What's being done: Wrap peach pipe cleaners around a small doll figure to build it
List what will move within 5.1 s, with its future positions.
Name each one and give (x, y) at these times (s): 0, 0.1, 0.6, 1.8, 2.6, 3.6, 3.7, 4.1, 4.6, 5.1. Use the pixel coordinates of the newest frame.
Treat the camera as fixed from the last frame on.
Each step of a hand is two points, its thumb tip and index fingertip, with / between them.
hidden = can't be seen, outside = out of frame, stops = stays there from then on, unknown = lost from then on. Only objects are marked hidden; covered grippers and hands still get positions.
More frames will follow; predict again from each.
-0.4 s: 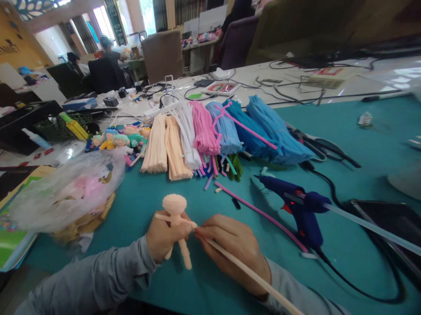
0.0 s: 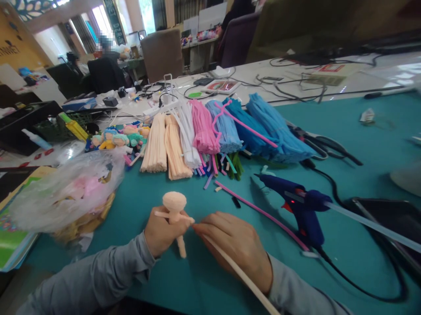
peach pipe cleaner doll: (175, 216) (177, 218) (182, 224) (182, 225) (181, 224) (183, 228) (183, 228) (180, 225) (180, 227) (181, 229)
peach pipe cleaner: (240, 273) (245, 273) (234, 201) (232, 203) (266, 230) (225, 203) (222, 202) (227, 204) (238, 213) (233, 214)
left hand: (191, 219)/(188, 222) (189, 222)/(189, 224) (197, 233)/(192, 236) (199, 234)/(193, 237) (197, 233)/(195, 237) (203, 243)/(198, 243) (202, 243)/(198, 245) (198, 233)/(193, 240) (200, 235)/(195, 238) (201, 239)/(197, 240)
right hand: (201, 227)/(194, 229) (201, 228)/(195, 232) (196, 224)/(199, 231) (198, 227)/(201, 235) (206, 235)/(203, 245) (200, 234)/(202, 242) (199, 233)/(201, 241) (196, 226)/(199, 232) (195, 227)/(203, 236) (197, 234)/(203, 237)

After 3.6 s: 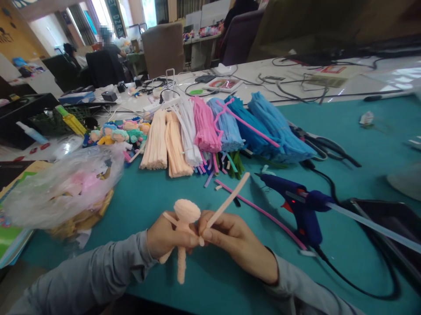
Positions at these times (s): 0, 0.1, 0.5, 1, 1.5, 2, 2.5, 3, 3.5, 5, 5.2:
peach pipe cleaner doll: (184, 226) (183, 226) (181, 223) (181, 225) (181, 227) (180, 226) (178, 219) (179, 220) (179, 218) (185, 228) (185, 228)
peach pipe cleaner: (228, 202) (225, 201) (230, 203) (241, 212) (235, 213) (237, 217) (249, 274) (257, 245) (246, 274) (204, 197) (204, 200)
left hand: (204, 242)/(199, 241) (204, 242)/(199, 243) (199, 232)/(193, 238) (201, 233)/(195, 236) (202, 237)/(198, 238) (200, 233)/(197, 234) (196, 223)/(192, 225) (195, 226)/(195, 228) (193, 222)/(192, 226) (204, 237)/(202, 238) (205, 237)/(204, 240)
right hand: (202, 233)/(203, 240) (201, 232)/(202, 239) (197, 225)/(200, 231) (197, 226)/(204, 235) (197, 233)/(204, 235) (196, 228)/(204, 235) (201, 228)/(198, 236) (206, 224)/(197, 231) (206, 226)/(199, 232) (196, 222)/(205, 231) (198, 221)/(203, 230)

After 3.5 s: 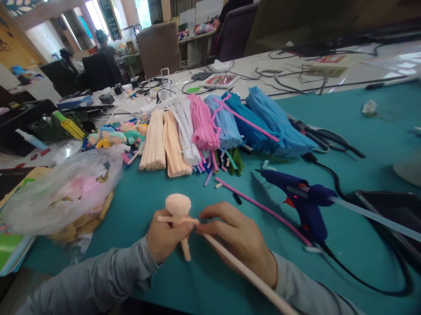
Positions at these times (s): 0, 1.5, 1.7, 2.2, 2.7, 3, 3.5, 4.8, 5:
peach pipe cleaner doll: (179, 219) (185, 228) (185, 228) (180, 223) (177, 220) (177, 222) (179, 222) (183, 222) (185, 226)
peach pipe cleaner: (247, 274) (203, 196) (203, 199) (215, 200) (253, 260) (245, 273) (244, 276) (231, 208) (225, 206)
left hand: (193, 222)/(192, 226) (204, 237)/(203, 238) (205, 237)/(205, 240) (196, 228)/(191, 235) (195, 222)/(189, 231) (195, 222)/(192, 227) (194, 222)/(193, 228) (195, 227)/(193, 229) (197, 231)/(196, 234)
right hand: (205, 226)/(199, 232) (195, 222)/(205, 231) (196, 221)/(203, 230) (197, 222)/(200, 229) (200, 228)/(201, 242) (199, 232)/(195, 237) (203, 227)/(197, 235) (197, 225)/(201, 232) (197, 230)/(204, 234)

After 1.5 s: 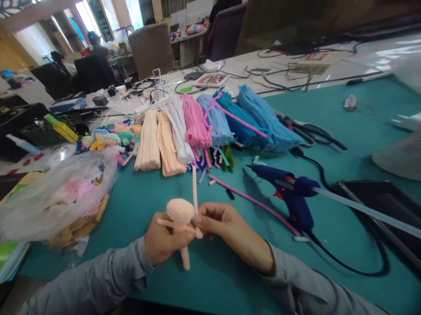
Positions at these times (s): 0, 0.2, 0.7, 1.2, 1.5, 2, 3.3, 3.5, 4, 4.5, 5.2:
peach pipe cleaner doll: (180, 225) (179, 225) (174, 220) (172, 217) (172, 220) (174, 219) (178, 219) (180, 223) (182, 228) (177, 226) (175, 221)
peach pipe cleaner: (195, 192) (196, 195) (207, 196) (244, 251) (237, 264) (236, 266) (222, 202) (217, 201) (208, 203) (214, 206) (224, 259)
left hand: (198, 232)/(197, 233) (199, 232)/(199, 235) (190, 224)/(186, 231) (189, 219)/(184, 228) (190, 219)/(187, 224) (189, 219)/(188, 224) (190, 224)/(188, 226) (192, 227)/(191, 231) (198, 239)/(200, 240) (193, 231)/(191, 234) (187, 222)/(186, 226)
right hand: (188, 218)/(199, 226) (189, 217)/(197, 225) (190, 218)/(194, 225) (193, 224)/(195, 238) (193, 227)/(189, 233) (196, 223)/(192, 231) (190, 221)/(195, 228) (190, 226)/(198, 230) (196, 225)/(198, 233) (191, 225)/(196, 227) (193, 228)/(189, 234)

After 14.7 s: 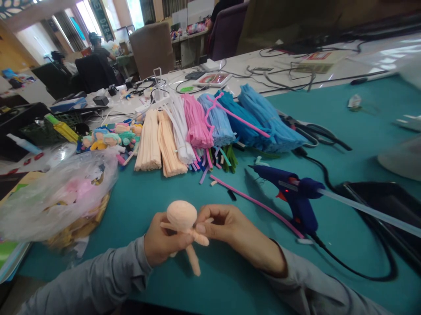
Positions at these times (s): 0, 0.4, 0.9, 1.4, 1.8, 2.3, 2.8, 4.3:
peach pipe cleaner doll: (183, 228) (180, 225) (178, 221) (182, 221) (179, 208) (175, 206) (176, 211) (176, 213)
left hand: (195, 235)/(196, 232) (186, 227)/(192, 229) (196, 222)/(196, 221) (190, 223)/(193, 216) (187, 208)/(187, 206) (187, 203)/(192, 205) (187, 213)/(183, 213) (184, 212)/(187, 211)
right hand: (193, 226)/(199, 230) (195, 219)/(198, 233) (189, 222)/(197, 233) (191, 216)/(197, 227) (187, 210)/(192, 214) (185, 204)/(191, 213) (181, 211)/(194, 223) (192, 216)/(198, 225)

